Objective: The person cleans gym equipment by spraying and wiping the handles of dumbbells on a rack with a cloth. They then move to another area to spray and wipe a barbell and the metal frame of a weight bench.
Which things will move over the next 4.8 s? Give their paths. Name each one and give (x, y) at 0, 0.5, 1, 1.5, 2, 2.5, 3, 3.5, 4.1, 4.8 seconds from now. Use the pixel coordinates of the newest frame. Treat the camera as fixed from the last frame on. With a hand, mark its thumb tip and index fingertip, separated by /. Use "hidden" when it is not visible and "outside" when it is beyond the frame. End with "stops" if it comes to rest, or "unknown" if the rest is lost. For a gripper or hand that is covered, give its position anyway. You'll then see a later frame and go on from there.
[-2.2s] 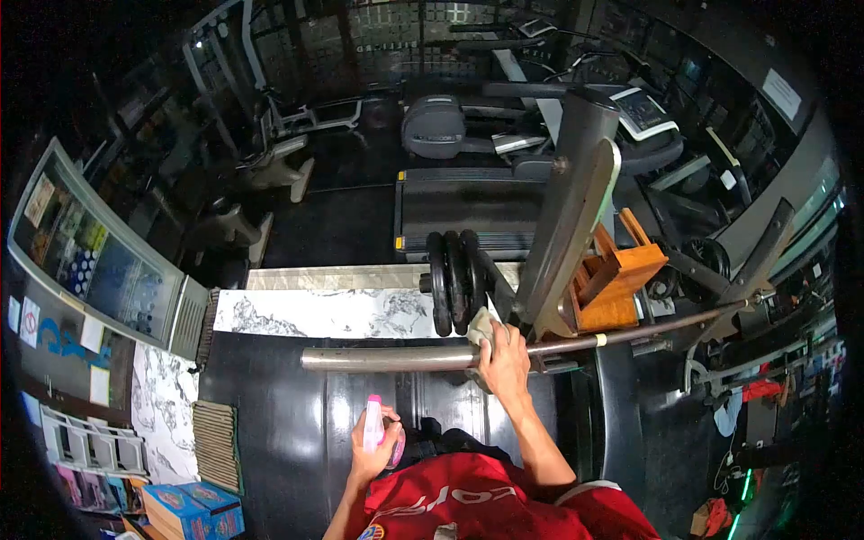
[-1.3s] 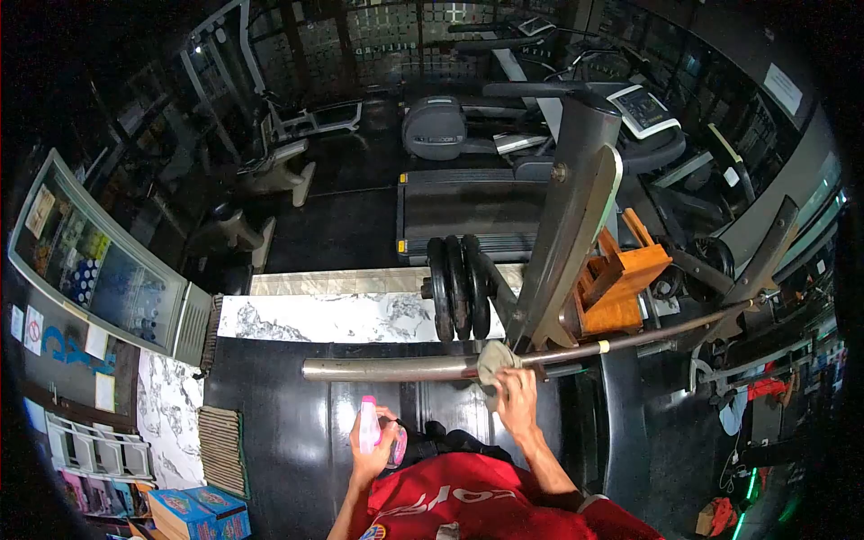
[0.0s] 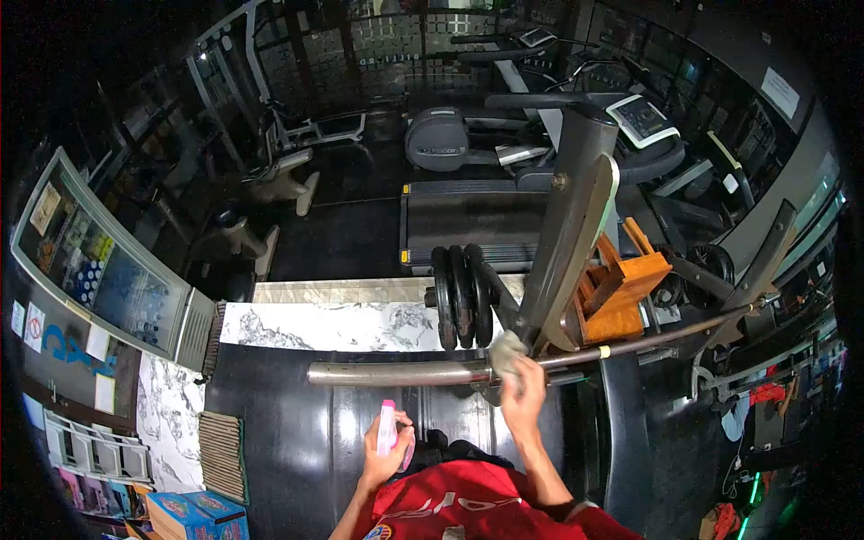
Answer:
pink spray bottle: (390, 433) (387, 438) (380, 440) (379, 440) (381, 440) (377, 449) (382, 452) (382, 448) (394, 441) (385, 447)
grey-beige cleaning cloth: (506, 355) (475, 351) (491, 371) (485, 364) (481, 350) (486, 360) (477, 347) (513, 385) (517, 384) (524, 376)
left hand: (410, 431)/(404, 419) (407, 434)/(400, 423) (397, 435)/(390, 426) (398, 435)/(391, 425) (399, 436)/(392, 426) (394, 443)/(387, 434) (400, 446)/(393, 436) (399, 441)/(393, 431) (413, 437)/(407, 427) (403, 442)/(397, 433)
right hand: (507, 374)/(513, 361) (476, 344)/(475, 343) (495, 392)/(492, 383) (502, 353)/(507, 340) (484, 351)/(492, 336) (488, 382)/(492, 358) (476, 347)/(482, 351) (520, 386)/(520, 373) (521, 391)/(522, 382) (534, 382)/(536, 369)

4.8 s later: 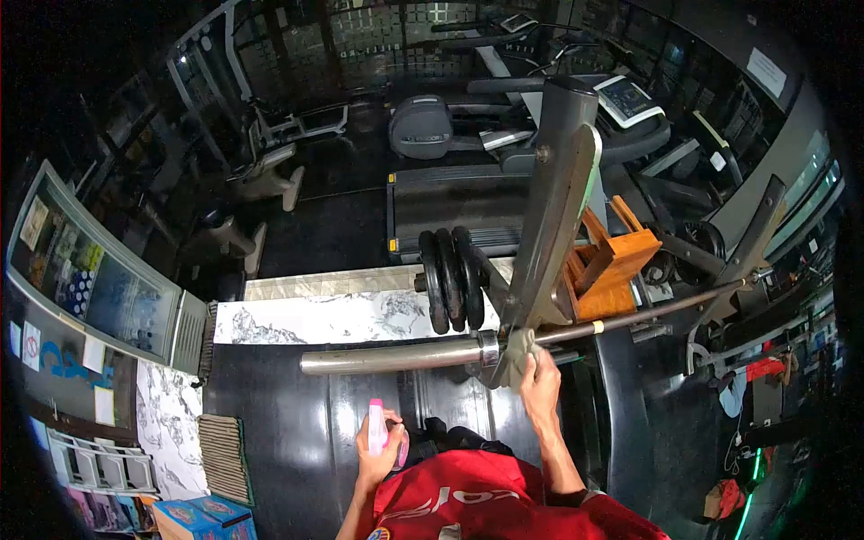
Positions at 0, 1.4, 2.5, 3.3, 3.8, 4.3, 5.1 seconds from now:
pink spray bottle: (382, 433) (334, 472) (343, 446) (324, 471) (342, 459) (338, 458) (301, 456)
grey-beige cleaning cloth: (518, 354) (348, 354) (365, 354) (343, 345) (451, 349) (443, 393) (375, 388)
left hand: (400, 427)/(393, 418) (343, 457)/(334, 453) (357, 434)/(347, 427) (334, 456)/(327, 451) (356, 446)/(349, 440) (353, 447)/(344, 439) (317, 450)/(307, 440)
right hand: (528, 359)/(529, 347) (298, 367)/(295, 359) (386, 373)/(360, 363) (321, 373)/(297, 366) (468, 369)/(436, 358) (449, 389)/(447, 375) (397, 374)/(379, 366)

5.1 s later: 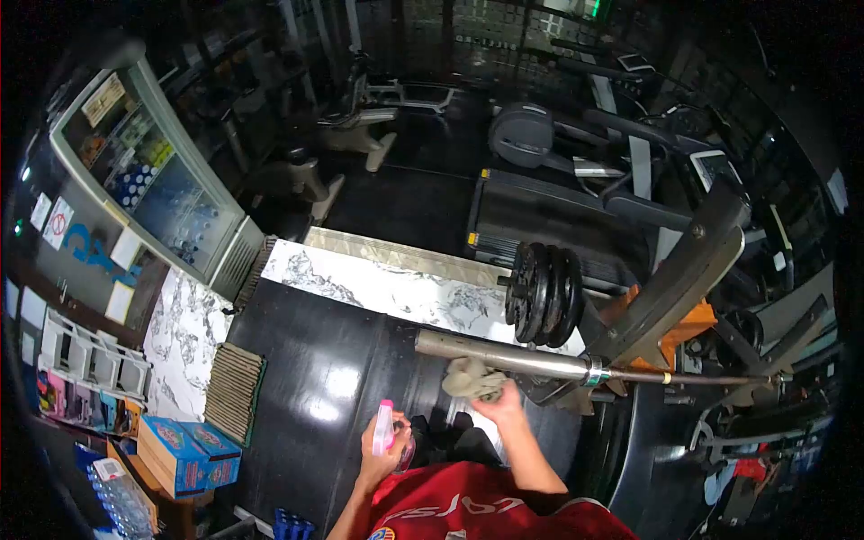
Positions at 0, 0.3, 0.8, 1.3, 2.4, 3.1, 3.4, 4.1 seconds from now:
pink spray bottle: (386, 433) (392, 414) (370, 420) (379, 426) (474, 404) (549, 352) (568, 324) (598, 324)
grey-beige cleaning cloth: (470, 379) (558, 396) (445, 343) (493, 361) (569, 406) (609, 383) (612, 384) (619, 409)
left hand: (407, 431)/(399, 419) (413, 415)/(408, 404) (390, 420)/(385, 406) (399, 429)/(395, 415) (490, 422)/(493, 392) (561, 378)/(563, 344) (579, 344)/(587, 321) (607, 342)/(610, 331)
right hand: (496, 372)/(482, 360) (586, 392)/(576, 379) (436, 356)/(430, 343) (507, 379)/(490, 361) (595, 414)/(582, 393) (636, 388)/(631, 364) (640, 390)/(630, 366) (638, 423)/(643, 403)

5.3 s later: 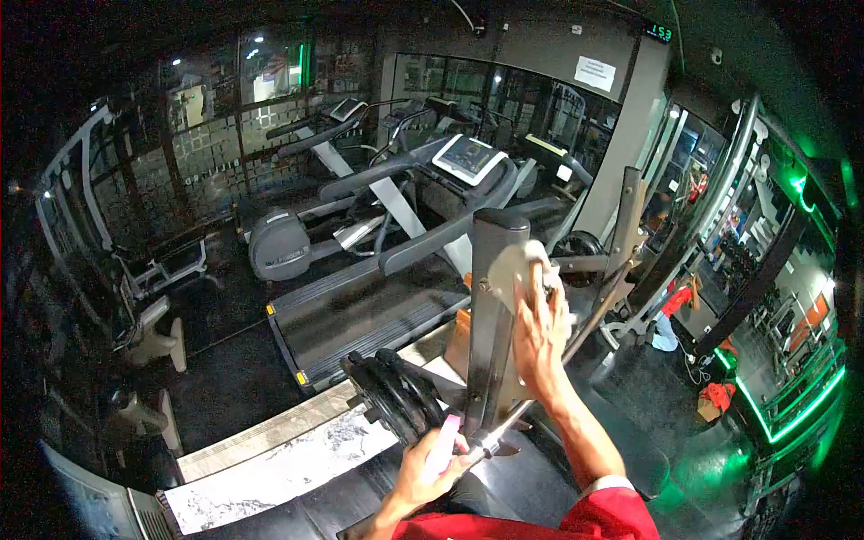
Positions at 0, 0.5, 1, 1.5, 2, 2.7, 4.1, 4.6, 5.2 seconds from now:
pink spray bottle: (441, 450) (426, 446) (427, 449) (411, 459) (432, 466) (415, 472) (396, 461) (381, 470) (400, 458)
grey-beige cleaning cloth: (517, 273) (485, 358) (453, 217) (487, 231) (518, 256) (509, 166) (460, 314) (430, 413) (479, 219)
left hand: (470, 454)/(463, 442) (449, 451)/(439, 420) (450, 454)/(439, 421) (432, 461)/(419, 427) (453, 466)/(447, 451) (432, 475)/(426, 452) (415, 464)/(409, 445) (400, 469)/(394, 460) (418, 457)/(415, 442)
right hand: (528, 313)/(522, 280) (517, 376)/(493, 346) (468, 211)/(470, 207) (510, 265)/(498, 240) (468, 273)/(466, 257) (529, 161)/(526, 130) (464, 344)/(460, 329) (435, 407)/(438, 404) (502, 234)/(489, 213)

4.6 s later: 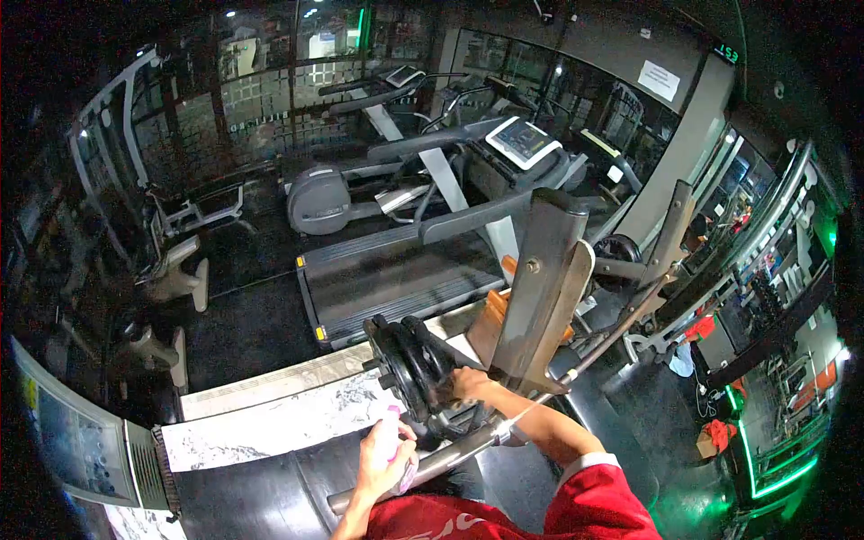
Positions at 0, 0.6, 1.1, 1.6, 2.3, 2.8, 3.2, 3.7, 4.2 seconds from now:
pink spray bottle: (391, 440) (412, 430) (410, 428) (413, 427) (398, 429) (407, 435) (403, 446) (395, 450) (395, 444)
grey-beige cleaning cloth: (447, 389) (539, 198) (565, 122) (528, 197) (544, 320) (510, 190) (556, 223) (517, 300) (556, 289)
left hand: (411, 441)/(407, 431) (432, 432)/(431, 416) (426, 431)/(424, 399) (433, 431)/(430, 418) (418, 432)/(414, 418) (427, 437)/(424, 426) (425, 449)/(421, 436) (416, 452)/(411, 440) (411, 446)/(410, 429)
right hand: (453, 384)/(457, 382) (559, 218)/(550, 194) (574, 96)/(574, 79) (546, 222)/(540, 192) (561, 323)/(561, 315) (519, 188)/(527, 182) (515, 209)/(515, 199) (502, 311)/(509, 293) (568, 307)/(570, 282)

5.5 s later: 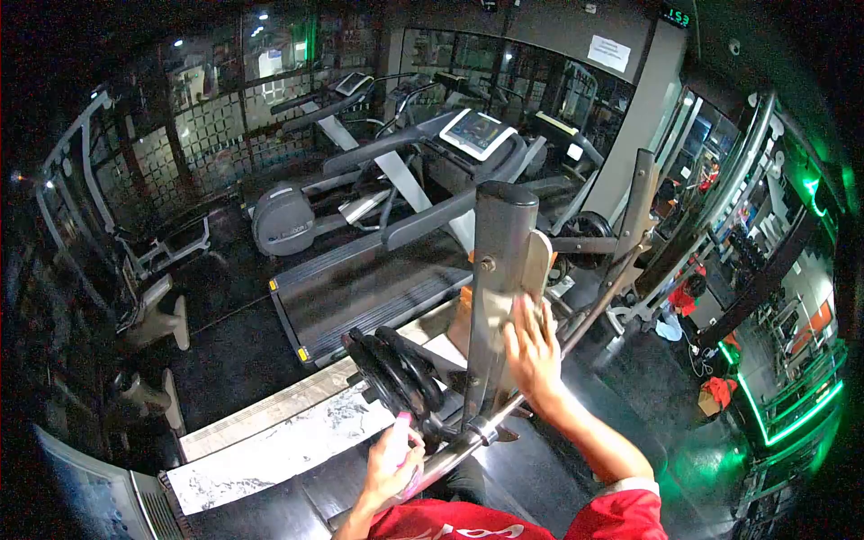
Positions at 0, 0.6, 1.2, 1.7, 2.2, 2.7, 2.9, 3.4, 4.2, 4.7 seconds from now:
pink spray bottle: (400, 447) (403, 445) (409, 444) (402, 450) (378, 444) (378, 447) (383, 449) (387, 457) (386, 481) (377, 478)
grey-beige cleaning cloth: (510, 321) (527, 287) (522, 344) (535, 372) (502, 266) (461, 375) (455, 312) (463, 309) (460, 301) (452, 344)
left hand: (415, 450)/(412, 429) (420, 449)/(419, 426) (428, 447)/(426, 435) (420, 452)/(417, 432) (396, 445)/(392, 433) (396, 447)/(390, 428) (400, 448)/(397, 436) (404, 457)/(401, 443) (405, 478)/(400, 470) (395, 473)/(390, 465)
right hand: (511, 342)/(512, 327) (553, 322)/(548, 294) (534, 359)/(531, 340) (539, 374)/(540, 374) (501, 311)/(498, 293) (476, 368)/(480, 362) (471, 325)/(455, 306) (467, 335)/(467, 318) (462, 335)/(463, 324) (463, 349)/(460, 345)

